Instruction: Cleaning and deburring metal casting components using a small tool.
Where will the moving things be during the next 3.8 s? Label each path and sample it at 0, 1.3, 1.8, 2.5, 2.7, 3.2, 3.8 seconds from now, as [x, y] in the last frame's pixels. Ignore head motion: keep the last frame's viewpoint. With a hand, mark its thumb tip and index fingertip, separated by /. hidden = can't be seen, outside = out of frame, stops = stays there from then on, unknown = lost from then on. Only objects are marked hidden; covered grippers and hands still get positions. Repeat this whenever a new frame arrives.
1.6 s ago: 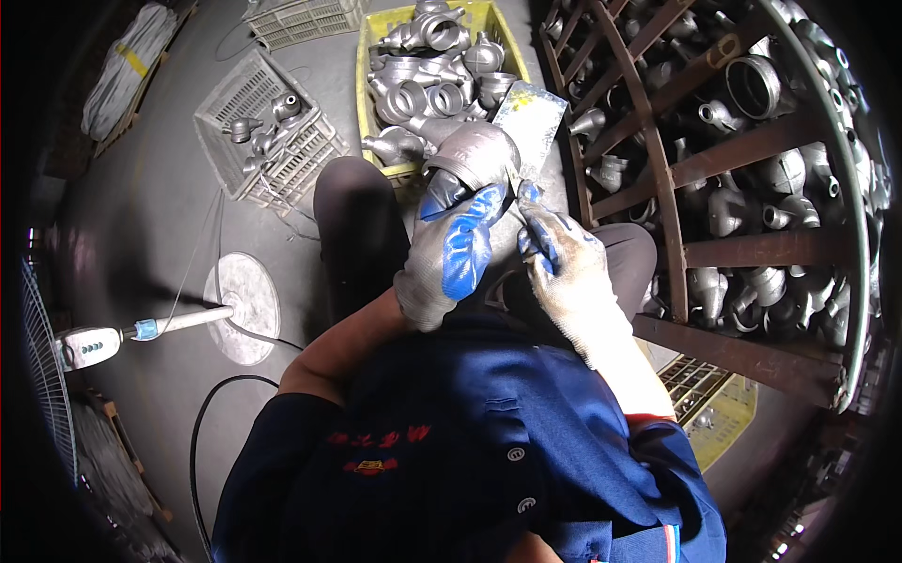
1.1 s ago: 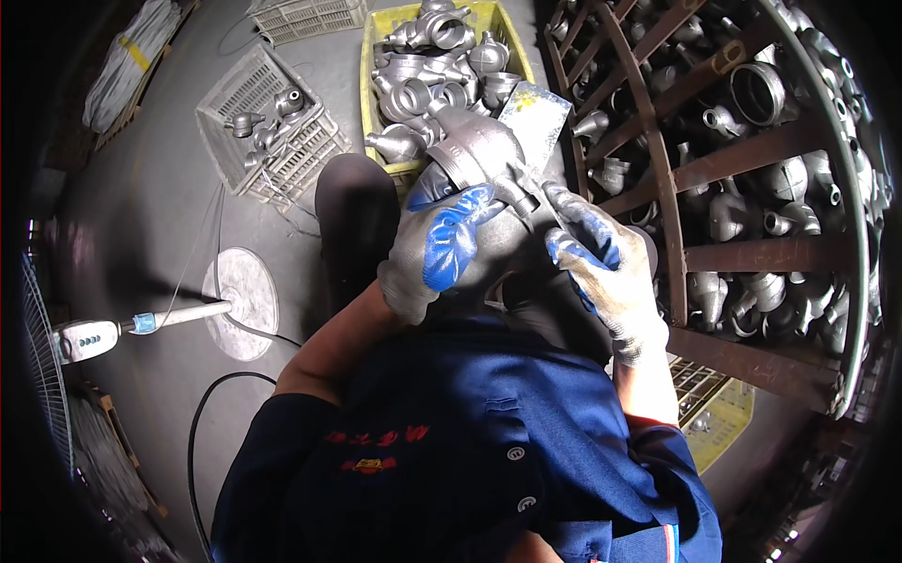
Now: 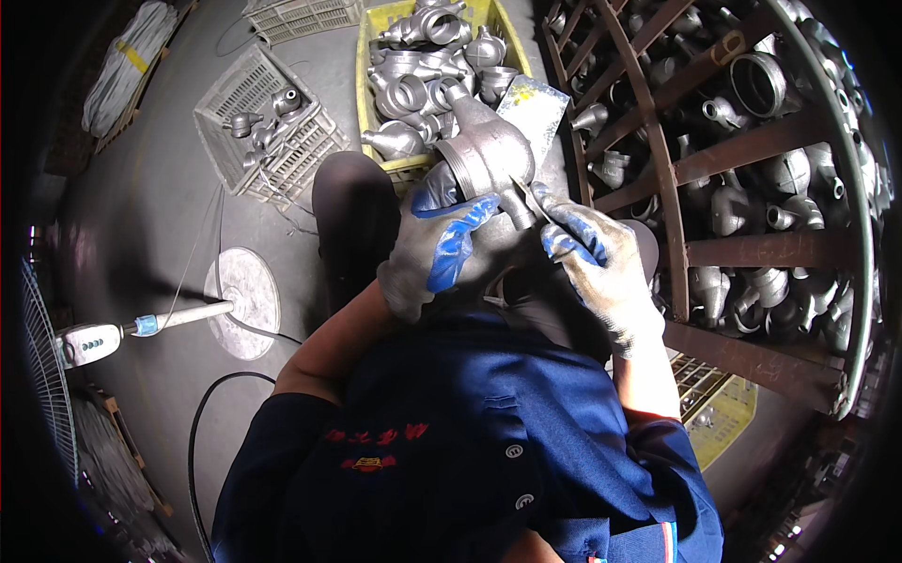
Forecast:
silver metal casting: [488, 155] [496, 164] [500, 172] [512, 176] stops
slim metal scraper tool: [534, 204] [566, 186] [593, 177] [567, 167] [560, 165] [569, 161] [566, 178]
left hand: [489, 206]/[501, 168] [493, 208]/[505, 170] [513, 212]/[512, 164] [515, 229]/[516, 178] [505, 247]/[511, 198] [506, 226]/[517, 181] [509, 245]/[505, 193]
right hand: [552, 240]/[545, 207] [573, 220]/[562, 182] [564, 207]/[577, 160] [523, 180]/[557, 134] [516, 202]/[553, 135] [533, 194]/[556, 144] [526, 207]/[556, 143]

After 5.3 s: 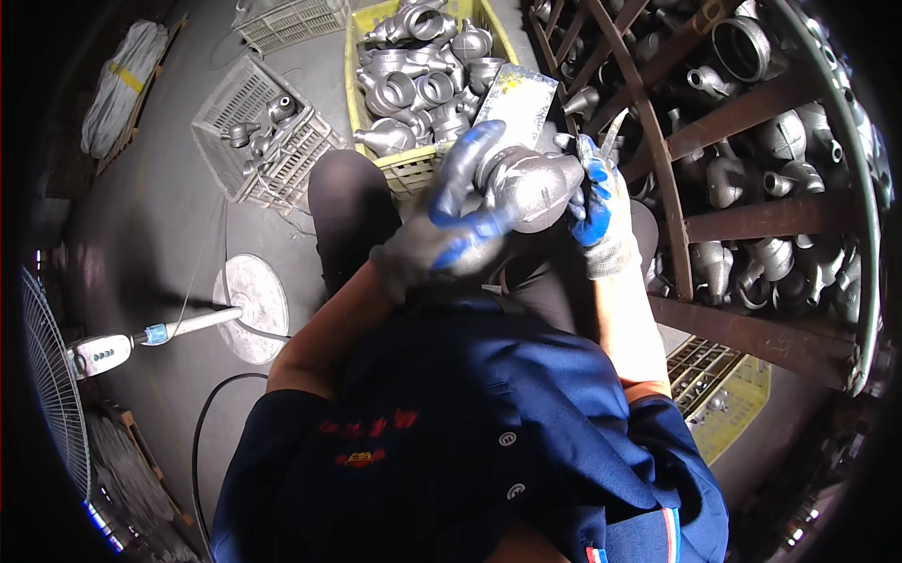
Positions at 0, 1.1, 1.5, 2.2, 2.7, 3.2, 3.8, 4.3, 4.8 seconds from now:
silver metal casting: [530, 189] [539, 192] [538, 193] [529, 188] [509, 192] [487, 177] stops
slim metal scraper tool: [610, 138] [612, 150] [606, 152] [615, 150] [606, 132] [523, 200] [520, 200] [522, 210] [523, 211]
left hand: [513, 212]/[509, 138] [504, 238]/[510, 175] [508, 234]/[517, 180] [477, 182]/[481, 143] [501, 210]/[508, 160] [467, 181]/[476, 143] [467, 191]/[475, 150] stops
right hand: [584, 146]/[562, 143] [593, 156]/[566, 150] [588, 156]/[566, 154] [594, 155]/[567, 153] [584, 154]/[579, 133] [549, 240]/[543, 205] [551, 243]/[542, 211] stops

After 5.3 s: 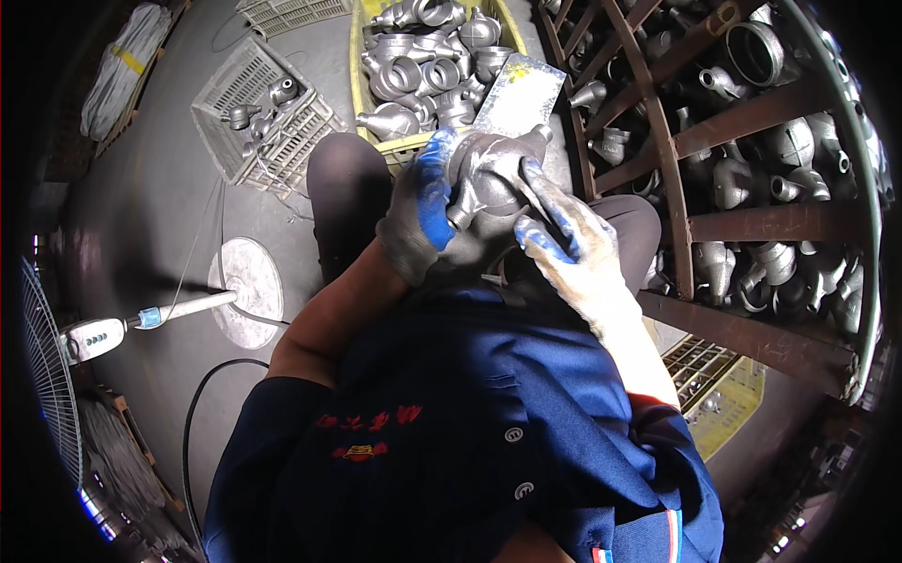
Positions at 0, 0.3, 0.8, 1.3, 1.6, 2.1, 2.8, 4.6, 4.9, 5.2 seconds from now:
silver metal casting: [495, 172] [500, 170] [503, 181] [518, 211] [520, 205] [529, 201] [551, 197] [471, 159] [509, 113] [508, 136]
slim metal scraper tool: [533, 200] [491, 194] [485, 227] [606, 143] [615, 145] [633, 142] [640, 152] hidden [618, 116] [587, 127]
left hand: [473, 168]/[495, 143] [469, 171]/[496, 145] [468, 175]/[494, 149] [498, 207]/[503, 166] [507, 208]/[519, 161] [504, 217]/[524, 164] [509, 231]/[525, 172] [483, 170]/[492, 152] [464, 110]/[480, 89] [502, 159]/[491, 119]
right hand: [527, 230]/[530, 184] [514, 226]/[510, 185] [521, 253]/[507, 217] [585, 164]/[558, 157] [583, 162]/[559, 163] [593, 160]/[573, 160] [612, 158]/[588, 157] [556, 164]/[553, 125] [565, 129]/[576, 85] [539, 142]/[562, 113]

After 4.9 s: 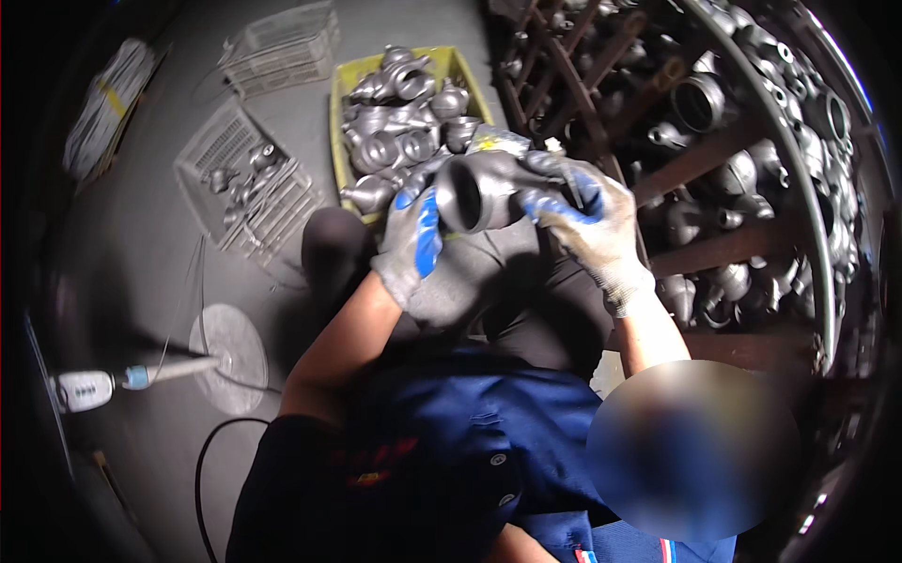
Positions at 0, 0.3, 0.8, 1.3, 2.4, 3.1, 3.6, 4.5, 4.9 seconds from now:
silver metal casting: [482, 191] [482, 212] [482, 234] [478, 266] stops
slim metal scraper tool: [575, 187] [549, 197] [570, 222] [531, 246] [514, 250] [514, 258] [512, 260] [517, 257] [537, 228]
left hand: [440, 189]/[453, 169] [478, 233]/[466, 197] [469, 250]/[476, 225] [430, 273]/[451, 239] [423, 264]/[448, 236] [427, 266]/[451, 239] [433, 273]/[455, 252] [436, 270]/[454, 259] [445, 274]/[463, 254]
right hand: [533, 205]/[539, 164] [510, 216]/[526, 187] [529, 263]/[524, 212] [551, 274]/[543, 241] [547, 285]/[540, 260] [545, 284]/[538, 267] [545, 284]/[539, 266] [544, 283]/[538, 266] [522, 280]/[535, 218]

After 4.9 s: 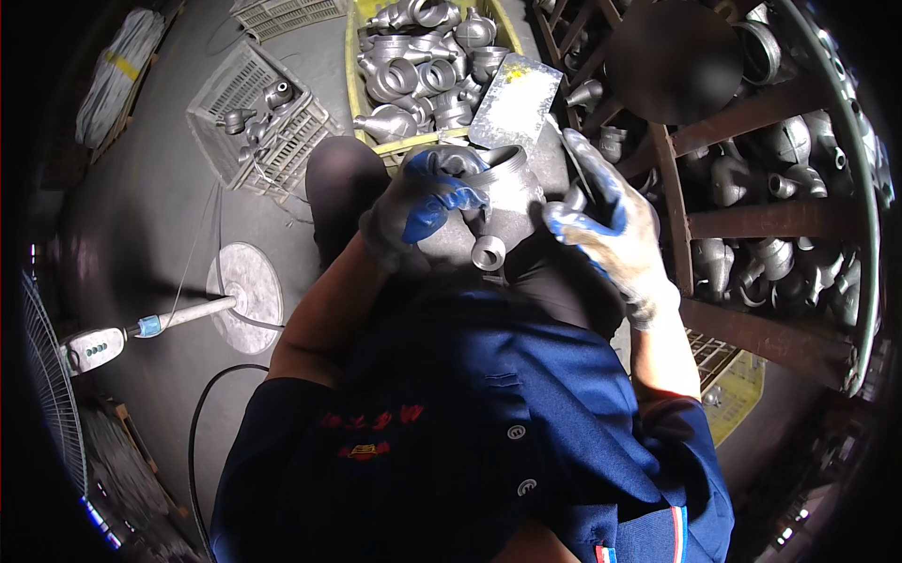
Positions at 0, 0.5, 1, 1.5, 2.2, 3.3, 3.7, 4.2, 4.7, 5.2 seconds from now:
silver metal casting: [503, 201] [507, 216] [517, 184] [523, 202] [534, 190] [527, 156] [484, 146] hidden hidden hidden
slim metal scraper tool: [572, 162] [546, 158] [577, 201] [613, 185] [656, 166] [633, 127] [791, 60] hidden hidden hidden
left hand: [461, 203]/[484, 182] [478, 235]/[490, 212] [502, 207]/[507, 197] [514, 220]/[516, 142] [464, 159]/[494, 149] [454, 148]/[468, 130] [455, 136]/[467, 122] [415, 138]/[434, 135] [425, 153]/[439, 153] [471, 130]/[480, 126]
right hand: [551, 218]/[571, 151] [550, 197]/[529, 173] [538, 214]/[548, 175] [541, 232]/[552, 200] [588, 181]/[584, 167] [584, 156]/[577, 147] [554, 126]/[556, 107] unknown

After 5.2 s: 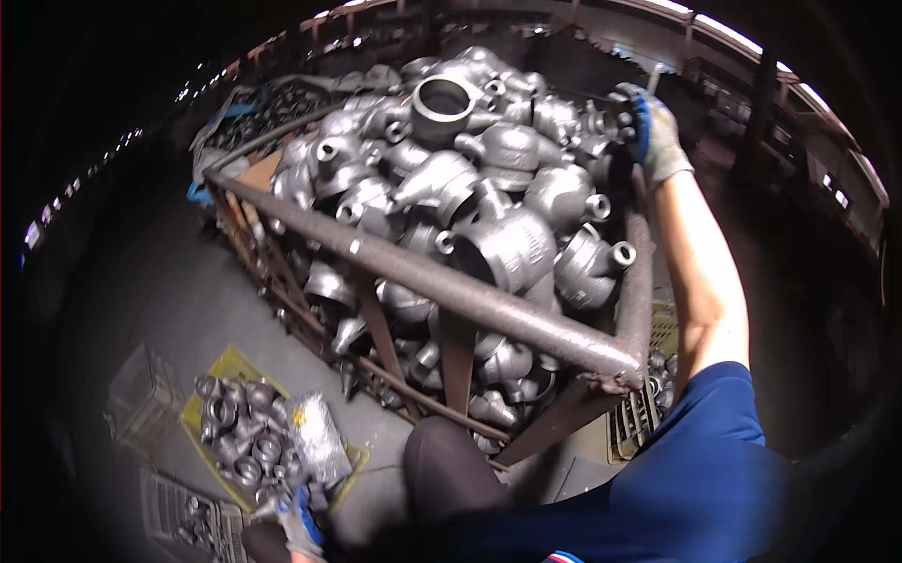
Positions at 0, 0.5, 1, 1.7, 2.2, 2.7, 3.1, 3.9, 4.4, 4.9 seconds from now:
slim metal scraper tool: [653, 82] [748, 348] [607, 385] [346, 393] [381, 478] [375, 479] [339, 437] [327, 439] [329, 430] [367, 425]
silver metal casting: [241, 474] [241, 474] [241, 474] [241, 474] [241, 474] [237, 471] [266, 490] [301, 523] [302, 527] [308, 509]
right hand: [627, 87]/[617, 86] [750, 359]/[701, 310] [409, 396]/[332, 397] [330, 451]/[316, 428] [394, 493]/[382, 484] [388, 492]/[378, 484] [342, 468]/[332, 441] [323, 477]/[318, 472] [322, 466]/[318, 463] [353, 449]/[348, 451]

